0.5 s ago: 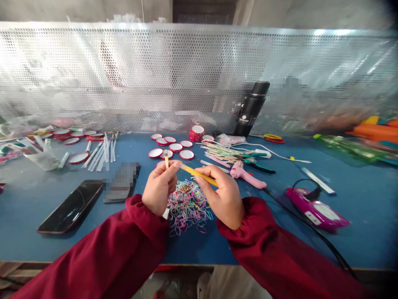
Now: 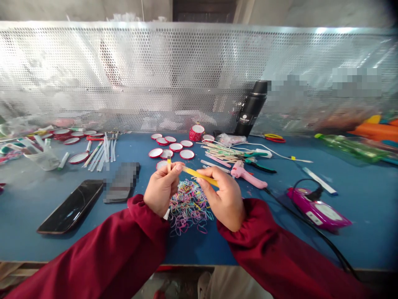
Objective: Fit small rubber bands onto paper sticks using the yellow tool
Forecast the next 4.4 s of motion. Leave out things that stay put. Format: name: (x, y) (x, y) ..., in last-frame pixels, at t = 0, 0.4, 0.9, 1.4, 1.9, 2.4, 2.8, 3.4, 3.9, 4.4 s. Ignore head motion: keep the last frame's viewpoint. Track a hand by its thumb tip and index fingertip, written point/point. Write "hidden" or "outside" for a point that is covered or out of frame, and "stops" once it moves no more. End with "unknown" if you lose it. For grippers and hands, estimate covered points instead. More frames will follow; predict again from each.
long yellow tool: (200, 175) (200, 179) (213, 167) (208, 180) (215, 185) (219, 182) stops
yellow and white stick with dark tip: (169, 166) (171, 168) (171, 165) (177, 168) (179, 169) (178, 170) (183, 174) stops
left hand: (185, 164)/(183, 167) (187, 165)/(185, 169) (185, 163)/(185, 164) (184, 170)/(186, 175) (189, 171)/(188, 179) (188, 171)/(188, 178) (193, 180)/(193, 181) (190, 181)/(193, 181) stops
right hand: (199, 178)/(198, 175) (200, 180)/(200, 177) (212, 167)/(209, 163) (218, 180)/(220, 182) (230, 188)/(235, 186) (232, 162)/(231, 166) (227, 164)/(226, 165) (228, 164)/(230, 167) (229, 166)/(228, 167) (226, 168)/(228, 171)

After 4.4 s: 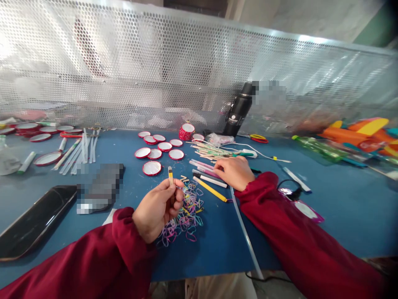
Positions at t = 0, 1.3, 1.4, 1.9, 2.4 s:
yellow and white stick with dark tip: (171, 178) (170, 177) (172, 177) (162, 171) (168, 175)
pink pen-shaped tool: (210, 172) (210, 183) (214, 183) (221, 177) (215, 167)
left hand: (177, 185)/(180, 187) (191, 181)/(187, 190) (193, 182)/(189, 190) (178, 172)/(180, 179) (181, 180)/(184, 182)
right hand: (214, 168)/(216, 172) (208, 182)/(191, 184) (214, 176)/(192, 187) (207, 181)/(202, 170) (201, 172)/(203, 167)

